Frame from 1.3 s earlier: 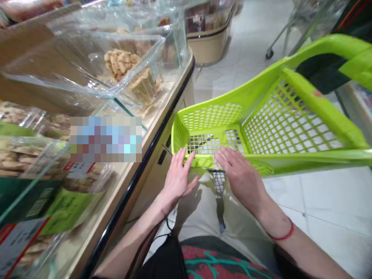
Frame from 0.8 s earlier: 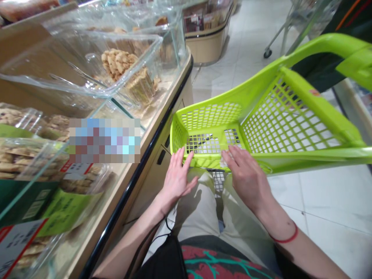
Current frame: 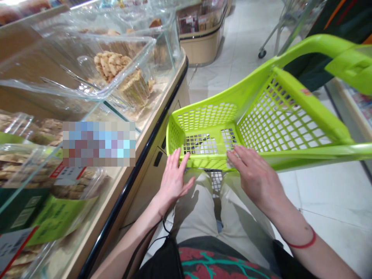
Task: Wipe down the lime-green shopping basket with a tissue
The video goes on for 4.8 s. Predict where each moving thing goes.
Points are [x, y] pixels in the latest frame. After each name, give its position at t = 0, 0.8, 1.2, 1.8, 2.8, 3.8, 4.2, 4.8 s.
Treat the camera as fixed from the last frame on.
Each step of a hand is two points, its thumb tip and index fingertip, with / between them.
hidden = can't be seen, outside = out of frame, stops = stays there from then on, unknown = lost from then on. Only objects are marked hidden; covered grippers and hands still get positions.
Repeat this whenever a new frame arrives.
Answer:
crumpled white tissue: [230, 159] [251, 160] [280, 159] [259, 160] [252, 157] [212, 159] [222, 159] [213, 160]
left hand: [192, 176]/[189, 154] [191, 176]/[189, 153] [191, 176]/[189, 154] [191, 176]/[189, 153] [190, 175]/[189, 153] [190, 176]/[189, 154] [190, 177]/[182, 151] [186, 175]/[179, 151]
right hand: [245, 165]/[229, 154] [271, 167]/[250, 153] [306, 168]/[278, 151] [284, 168]/[257, 153] [272, 163]/[250, 151] [222, 162]/[208, 153] [239, 163]/[219, 153] [225, 162]/[209, 153]

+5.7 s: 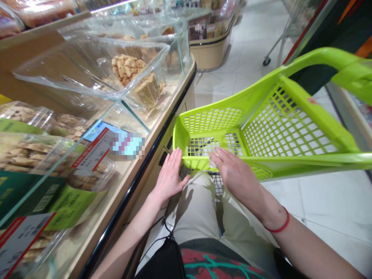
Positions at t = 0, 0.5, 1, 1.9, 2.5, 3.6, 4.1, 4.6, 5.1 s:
crumpled white tissue: [212, 161] [182, 161] [207, 159] [204, 160] [235, 159] [231, 162] [252, 160] [279, 160] [257, 161]
left hand: [188, 175]/[182, 151] [188, 177]/[182, 152] [189, 175]/[181, 151] [198, 179]/[194, 152] [205, 180]/[204, 153] [211, 181]/[212, 154] [222, 184]/[224, 153] unknown
right hand: [220, 163]/[209, 154] [186, 163]/[180, 152] [214, 164]/[205, 153] [214, 167]/[203, 154] [248, 168]/[235, 151] [245, 171]/[229, 154] [266, 169]/[251, 151] [295, 170]/[281, 151] [277, 170]/[259, 153]

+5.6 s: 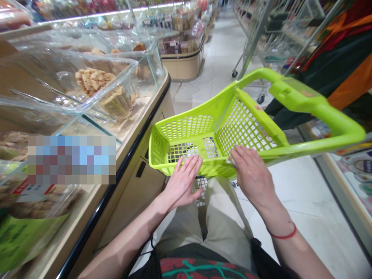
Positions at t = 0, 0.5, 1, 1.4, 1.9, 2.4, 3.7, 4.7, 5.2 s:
crumpled white tissue: [232, 159] [244, 156] [232, 158] [215, 160] [220, 158] [214, 159] [183, 162] [189, 164] [174, 167]
left hand: [201, 189]/[202, 159] [195, 186]/[195, 158] [192, 185]/[194, 160] [190, 185]/[192, 160] [186, 184]/[185, 159] [183, 184]/[181, 157] [176, 182]/[171, 157] [176, 182]/[167, 157] [176, 182]/[167, 157]
right hand: [239, 163]/[230, 151] [253, 162]/[243, 148] [242, 163]/[230, 151] [222, 165]/[212, 153] [227, 163]/[218, 151] [220, 163]/[212, 153] [187, 166]/[181, 158] [193, 167]/[187, 157] [180, 170]/[172, 160]

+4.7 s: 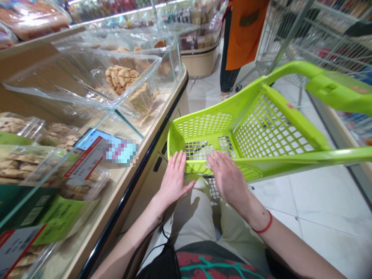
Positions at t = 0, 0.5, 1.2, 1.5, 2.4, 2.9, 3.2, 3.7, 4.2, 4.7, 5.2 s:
crumpled white tissue: [209, 162] [194, 164] [222, 161] [234, 160] [243, 158] [253, 159] [263, 159] [271, 157] [307, 152] [303, 152] [292, 154]
left hand: [194, 179]/[186, 153] [193, 179]/[186, 154] [194, 178]/[185, 153] [198, 178]/[190, 152] [212, 180]/[212, 156] [222, 182]/[224, 155] [233, 184]/[238, 157] [238, 183]/[243, 156] [244, 182]/[250, 154] stops
right hand: [214, 166]/[207, 156] [200, 167]/[192, 157] [231, 167]/[220, 154] [243, 167]/[233, 153] [256, 166]/[244, 152] [264, 165]/[253, 152] [276, 167]/[261, 152] [281, 164]/[268, 150] [319, 161]/[304, 145] [314, 161]/[302, 145] [299, 163]/[288, 148]

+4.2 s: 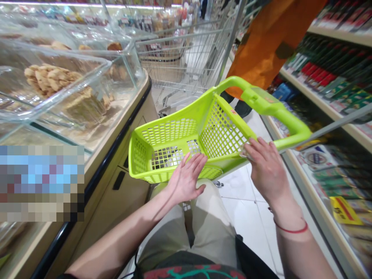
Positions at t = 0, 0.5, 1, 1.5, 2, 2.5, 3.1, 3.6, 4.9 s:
crumpled white tissue: [245, 152] [242, 152] [235, 154] [266, 147] [288, 142] [281, 147] [270, 147] [282, 148] [245, 167]
right hand: [252, 158]/[242, 146] [250, 158]/[240, 146] [240, 161]/[232, 150] [268, 151]/[265, 137] [288, 145]/[289, 130] [278, 156]/[296, 139] [265, 157]/[280, 142] [274, 155]/[283, 148] [244, 169]/[247, 165]

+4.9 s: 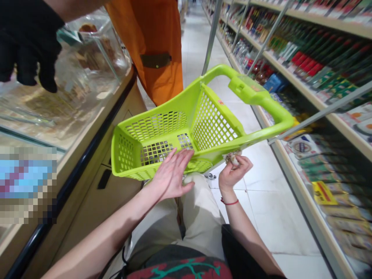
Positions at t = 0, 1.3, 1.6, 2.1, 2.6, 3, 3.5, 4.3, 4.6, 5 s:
crumpled white tissue: [232, 159] [243, 156] [221, 166] [221, 167] [244, 154] [240, 154] [262, 138] [275, 132] [295, 119] [300, 124]
right hand: [232, 162]/[235, 158] [241, 155]/[244, 154] [222, 168]/[223, 166] [221, 168]/[223, 166] [244, 155]/[246, 152] [237, 155]/[241, 151] [254, 143]/[266, 133] [268, 140]/[281, 128] [302, 121]/[306, 118] [297, 123]/[304, 123]

